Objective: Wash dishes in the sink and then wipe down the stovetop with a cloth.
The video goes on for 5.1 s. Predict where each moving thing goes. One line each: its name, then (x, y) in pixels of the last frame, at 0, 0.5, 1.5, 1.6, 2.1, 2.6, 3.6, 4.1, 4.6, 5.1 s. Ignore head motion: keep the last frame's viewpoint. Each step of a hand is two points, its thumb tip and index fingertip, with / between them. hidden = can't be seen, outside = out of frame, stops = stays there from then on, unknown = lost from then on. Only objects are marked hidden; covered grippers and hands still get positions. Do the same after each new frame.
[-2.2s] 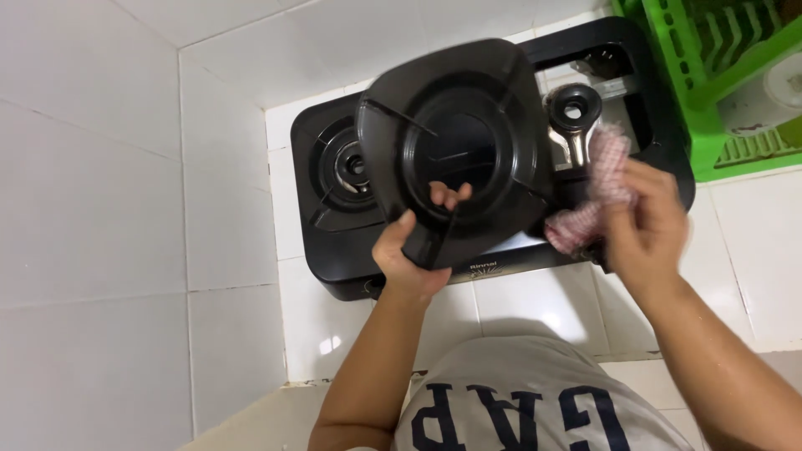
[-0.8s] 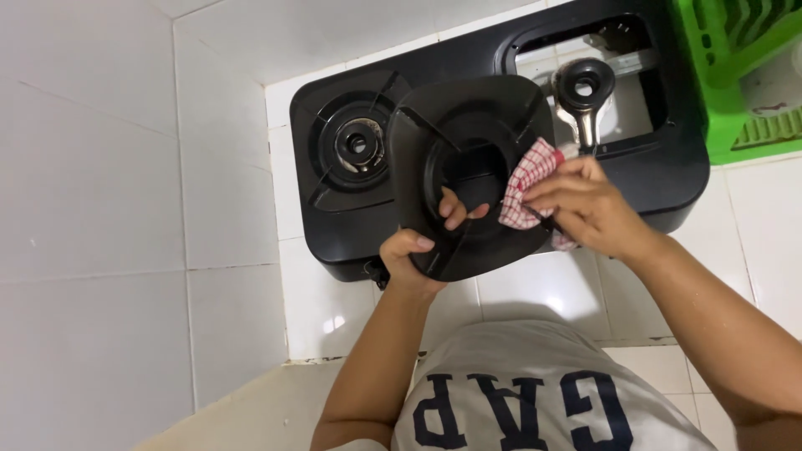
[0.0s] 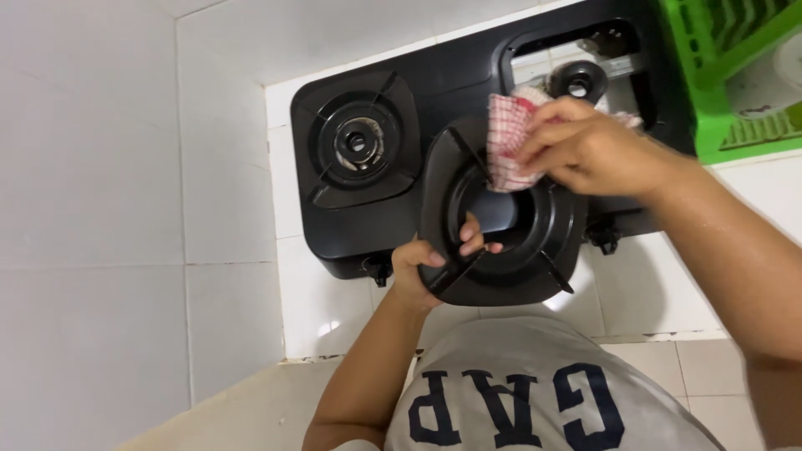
black square burner grate: (501, 210) (498, 213) (498, 203) (495, 183) (510, 137) (485, 121) (464, 137) (462, 134) (439, 143) (491, 190)
red and white checkered cloth: (516, 139) (537, 146) (599, 122) (605, 145) (462, 191) (458, 181) (529, 163) (513, 171) (498, 225) (553, 128)
left hand: (433, 261)/(468, 225) (434, 261)/(464, 227) (436, 254)/(466, 217) (444, 237)/(472, 184) (467, 186)/(491, 149) (416, 170)/(467, 134) (405, 184)/(447, 159) (401, 179)/(431, 143) (366, 182)/(408, 154) (418, 192)/(463, 184)
right hand: (549, 174)/(529, 176) (566, 173)/(546, 177) (621, 129)/(597, 120) (616, 132)/(601, 114) (441, 197)/(474, 111) (449, 209)/(454, 147) (541, 180)/(520, 155) (520, 212)/(504, 176) (509, 243)/(482, 229) (565, 177)/(539, 150)

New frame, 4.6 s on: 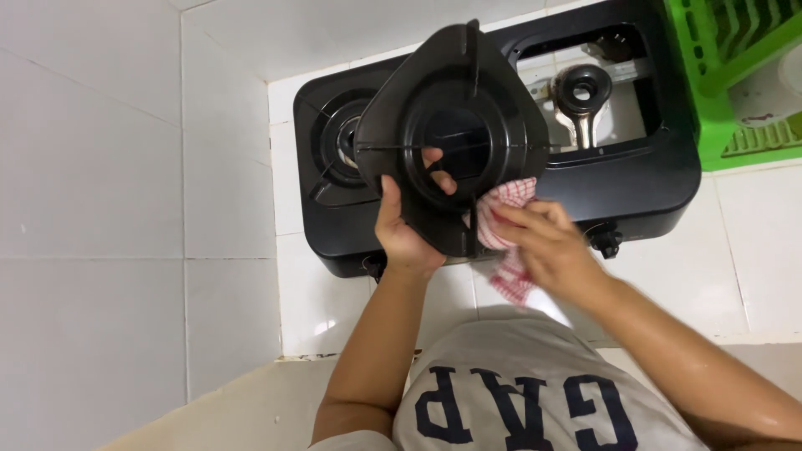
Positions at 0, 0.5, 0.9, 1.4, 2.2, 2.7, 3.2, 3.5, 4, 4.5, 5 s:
black square burner grate: (452, 142) (503, 189) (499, 192) (514, 195) (526, 227) (544, 232) (480, 179) (493, 147) (540, 126) (537, 145) (539, 135)
red and white checkered cloth: (508, 225) (566, 130) (563, 144) (570, 133) (572, 140) (521, 142) (666, 138) (509, 202) (674, 135) (666, 71) (484, 151)
left hand: (378, 179)/(420, 152) (430, 190)/(475, 184) (420, 192)/(473, 188) (436, 189)/(483, 181) (462, 205)/(506, 213) (475, 219)/(525, 221) (403, 194)/(452, 175) (420, 163)/(463, 144) (446, 156)/(427, 156) (431, 149)/(500, 165) (406, 151)/(494, 143)
right hand: (518, 244)/(493, 229) (577, 179)/(551, 151) (581, 181)/(556, 172) (575, 180)/(552, 161) (601, 184)/(561, 174) (562, 175)/(523, 182) (688, 104)/(650, 99) (521, 249)/(496, 204) (646, 129)/(646, 126) (656, 72)/(674, 61) (471, 216)/(454, 177)

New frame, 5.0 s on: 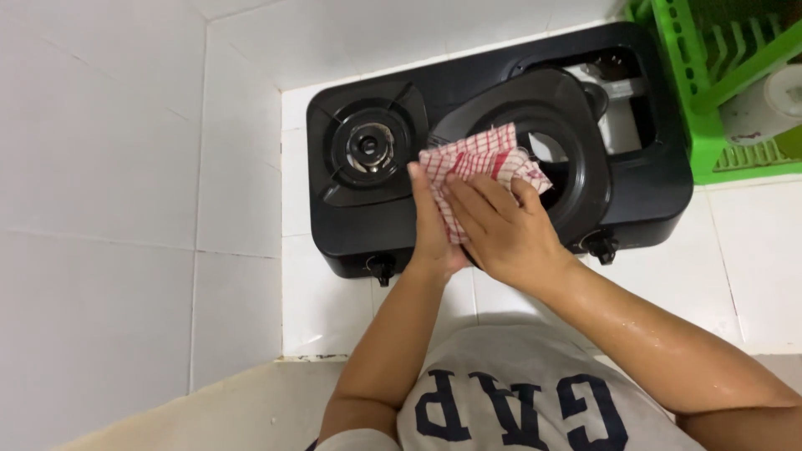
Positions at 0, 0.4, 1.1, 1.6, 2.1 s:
black square burner grate: (529, 157) (497, 159) (543, 187) (529, 178) (484, 148)
red and white checkered cloth: (479, 169) (517, 231) (493, 155) (495, 166) (544, 212)
left hand: (406, 168)/(487, 163) (420, 164)/(470, 177) (446, 179)/(481, 181) (422, 173)/(488, 173) (404, 158)/(456, 174)
right hand: (465, 229)/(450, 192) (524, 269)/(502, 245) (494, 187)/(485, 162) (483, 224)/(467, 202) (533, 239)/(525, 222)

